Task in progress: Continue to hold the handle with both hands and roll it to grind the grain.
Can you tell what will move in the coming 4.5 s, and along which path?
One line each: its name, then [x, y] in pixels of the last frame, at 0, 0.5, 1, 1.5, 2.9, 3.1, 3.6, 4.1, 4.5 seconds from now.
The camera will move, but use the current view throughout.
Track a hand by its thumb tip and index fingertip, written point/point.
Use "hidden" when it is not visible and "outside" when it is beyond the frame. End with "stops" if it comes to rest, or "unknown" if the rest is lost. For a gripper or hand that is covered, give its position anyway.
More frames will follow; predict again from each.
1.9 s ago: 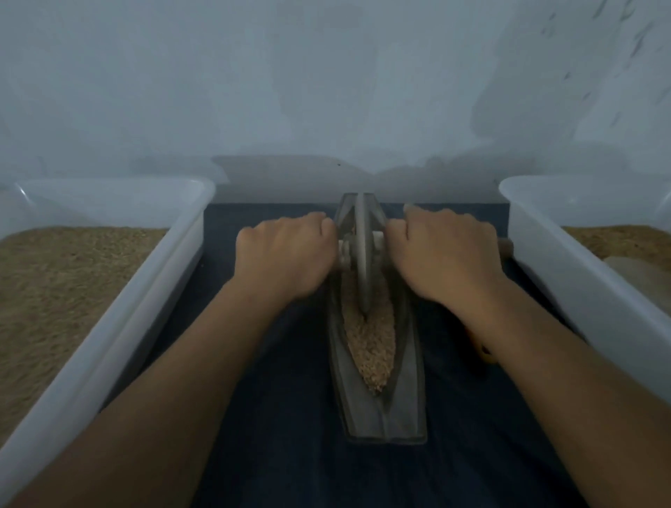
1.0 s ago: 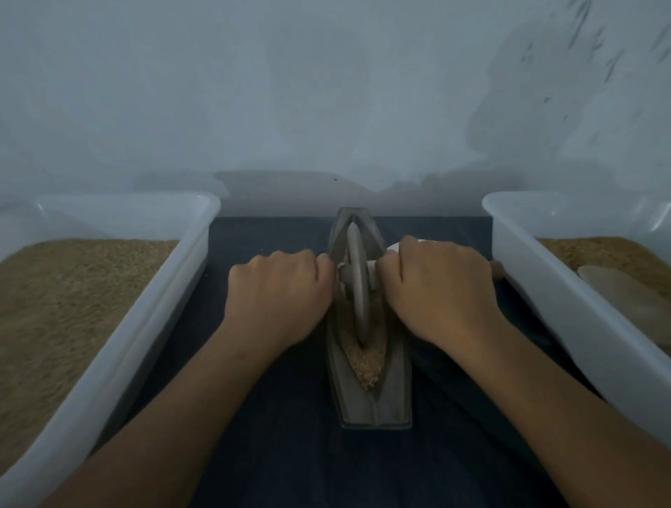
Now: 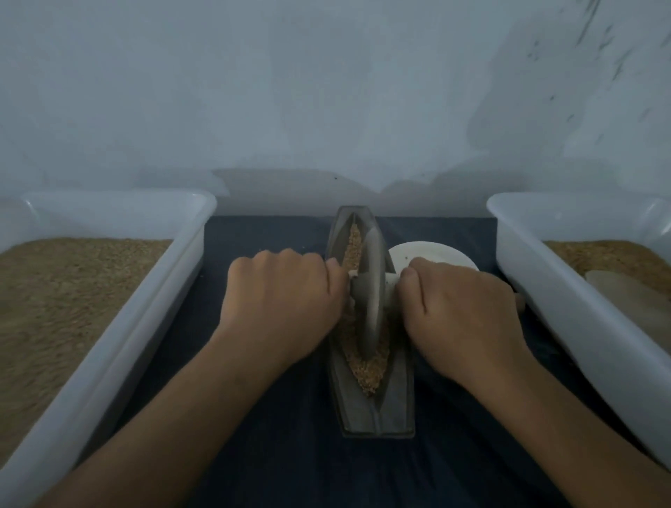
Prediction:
metal grinding wheel with white handles: [372, 291] [370, 312] [357, 243] [366, 306] [354, 262] [359, 289] [359, 264] [365, 298] [355, 270]
left hand: [323, 277]/[310, 291] [316, 296]/[303, 305] [328, 218]/[312, 227] [313, 298]/[292, 311] [315, 253]/[299, 261] [307, 275]/[298, 298] [321, 246]/[301, 257] [295, 285]/[295, 309] [310, 239]/[293, 264]
right hand: [413, 265]/[421, 304] [410, 276]/[425, 327] [377, 205]/[397, 234] [401, 281]/[421, 311] [377, 226]/[401, 254] [393, 258]/[416, 295] [386, 225]/[403, 259] [407, 271]/[416, 312] [387, 227]/[406, 262]

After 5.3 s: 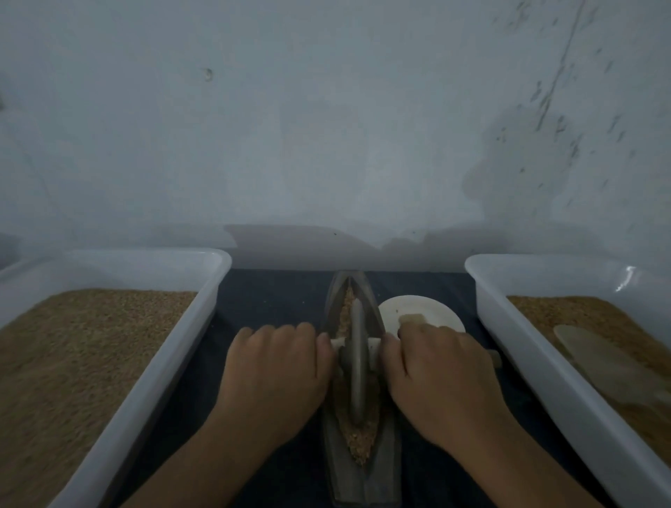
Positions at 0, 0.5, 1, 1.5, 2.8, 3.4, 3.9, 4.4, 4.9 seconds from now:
metal grinding wheel with white handles: [358, 357] [350, 289] [359, 350] [354, 305] [355, 343] [359, 338] [353, 316] [357, 346] [356, 306]
left hand: [321, 351]/[303, 371] [319, 265]/[308, 284] [314, 343]/[302, 355] [322, 288]/[313, 297] [318, 338]/[302, 348] [310, 334]/[302, 353] [321, 296]/[309, 312] [323, 331]/[306, 323] [325, 282]/[313, 287]
right hand: [388, 330]/[404, 364] [368, 254]/[385, 286] [385, 321]/[397, 343] [374, 273]/[386, 304] [378, 311]/[391, 342] [385, 316]/[390, 343] [369, 282]/[388, 317] [381, 325]/[393, 304] [367, 273]/[380, 299]

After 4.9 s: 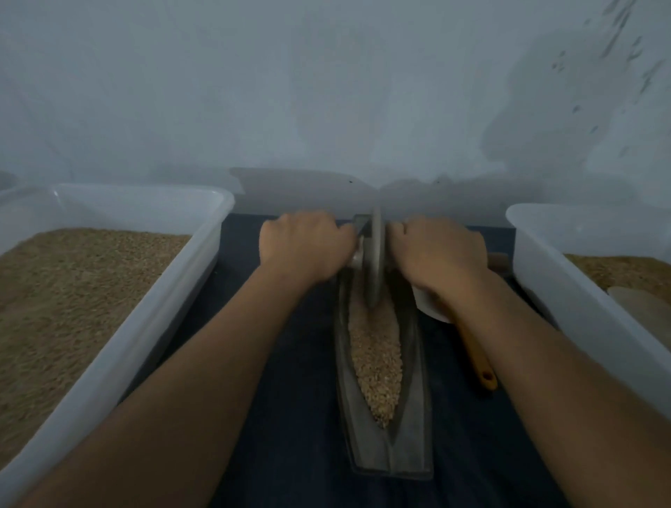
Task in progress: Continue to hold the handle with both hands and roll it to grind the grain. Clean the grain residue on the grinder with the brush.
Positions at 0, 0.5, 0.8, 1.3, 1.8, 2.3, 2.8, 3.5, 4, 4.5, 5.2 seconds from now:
metal grinding wheel with white handles: [375, 256] [379, 309] [379, 282] [384, 290] [374, 264] [373, 281] [374, 261] [382, 296] [375, 233] [372, 286] [351, 279]
left hand: [341, 227]/[327, 234] [334, 300]/[316, 313] [334, 260]/[316, 280] [343, 270]/[328, 288] [332, 247]/[315, 259] [331, 277]/[316, 284] [335, 237]/[315, 259] [330, 271]/[314, 298] [329, 194]/[319, 223] [322, 266]/[309, 297] [291, 248]/[295, 307]
right hand: [391, 218]/[404, 250] [399, 279]/[416, 318] [419, 244]/[429, 277] [441, 271]/[452, 300] [431, 229]/[442, 267] [434, 255]/[445, 298] [433, 225]/[442, 267] [442, 271]/[444, 308] [425, 202]/[431, 237] [432, 256]/[437, 286] [444, 335]/[466, 319]

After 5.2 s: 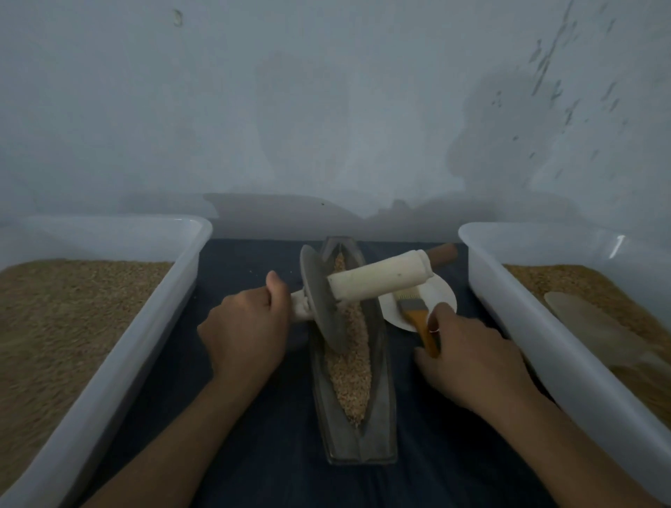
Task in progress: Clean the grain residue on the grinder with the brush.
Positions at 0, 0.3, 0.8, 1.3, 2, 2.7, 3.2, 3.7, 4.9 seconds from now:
metal grinding wheel with white handles: [324, 297] [315, 296] [290, 281] [287, 281] [289, 283] [292, 284] [293, 286] [293, 284] [286, 282]
orange-handled brush: [423, 326] [418, 283] [390, 255] [362, 273] [356, 279] [368, 290] [365, 294] [366, 296] [409, 296]
left hand: [268, 272]/[273, 327] [254, 275]/[268, 329] [225, 274]/[260, 319] [223, 277]/[258, 316] [232, 289]/[253, 321] [224, 278]/[255, 319] [224, 277]/[256, 321] [228, 280]/[256, 317] [231, 290]/[250, 319]
right hand: [409, 344]/[427, 328] [429, 284]/[429, 289] [395, 249]/[395, 256] [367, 259]/[370, 278] [354, 256]/[373, 286] [376, 250]/[393, 285] [370, 254]/[392, 290] [366, 254]/[390, 291] [450, 185]/[450, 247]

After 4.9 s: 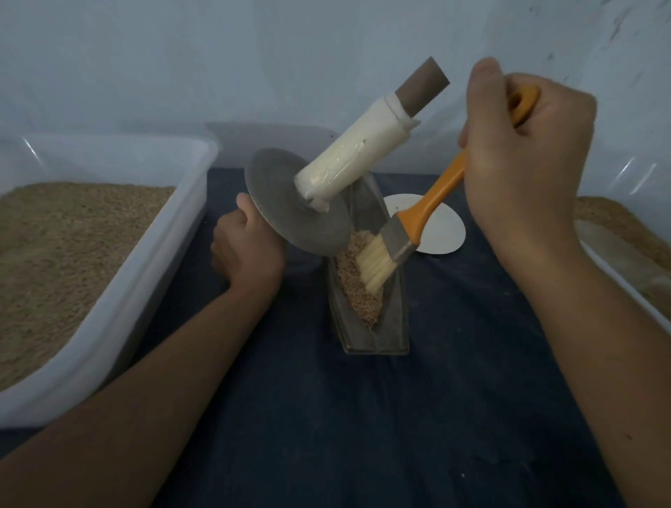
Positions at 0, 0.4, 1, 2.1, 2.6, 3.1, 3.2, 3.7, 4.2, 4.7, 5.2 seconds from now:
metal grinding wheel with white handles: [299, 201] [300, 201] [300, 201] [296, 199] [297, 200] [297, 202] [296, 203] [297, 207] [304, 208] [311, 205] [364, 196]
orange-handled brush: [428, 205] [402, 230] [394, 229] [395, 211] [400, 217] [423, 201] [429, 196] [434, 174] [452, 207] [433, 250] [433, 250]
left hand: [243, 209]/[264, 236] [242, 210]/[264, 235] [243, 214]/[259, 239] [241, 210]/[263, 233] [241, 211]/[262, 234] [241, 210]/[264, 235] [241, 210]/[263, 235] [244, 209]/[269, 235] [243, 200]/[271, 234] [244, 187]/[274, 231] [299, 149]/[293, 204]
right hand: [487, 68]/[477, 150] [438, 101]/[446, 175] [429, 105]/[434, 175] [454, 97]/[446, 168] [461, 99]/[449, 174] [496, 90]/[483, 172] [501, 90]/[491, 172] [483, 101]/[485, 173] [438, 210]/[441, 207] [471, 206]/[453, 197] [416, 134]/[438, 185]

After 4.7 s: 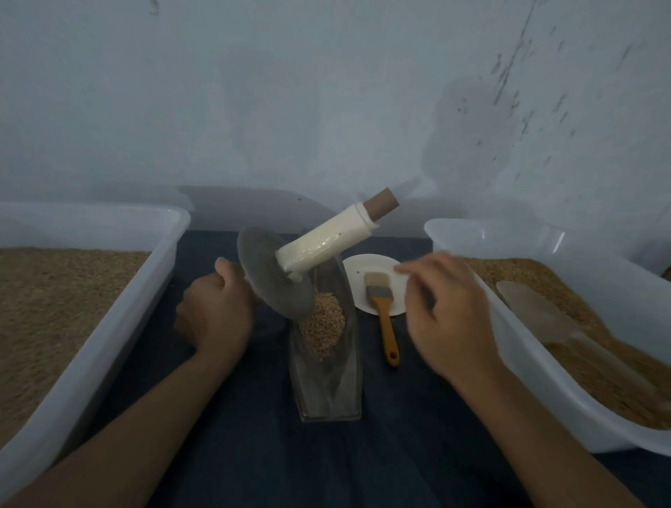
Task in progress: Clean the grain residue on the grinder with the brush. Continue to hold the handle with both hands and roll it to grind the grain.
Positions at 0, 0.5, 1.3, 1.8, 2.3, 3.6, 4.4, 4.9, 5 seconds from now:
metal grinding wheel with white handles: [276, 272] [322, 266] [320, 300] [321, 266] [316, 303] [320, 278] [318, 288] [319, 299] [317, 310]
left hand: [212, 257]/[239, 297] [264, 226]/[258, 272] [262, 279]/[263, 284] [278, 250]/[261, 257] [259, 299]/[261, 292] [280, 270]/[262, 286] [269, 280]/[261, 274] [255, 298]/[264, 285] [258, 310]/[260, 289]
right hand: [413, 277]/[398, 268] [365, 215]/[385, 258] [369, 266]/[378, 311] [346, 241]/[362, 268] [362, 270]/[376, 310] [353, 248]/[370, 277] [356, 257]/[374, 289] [362, 268]/[374, 303] [364, 280]/[373, 310]

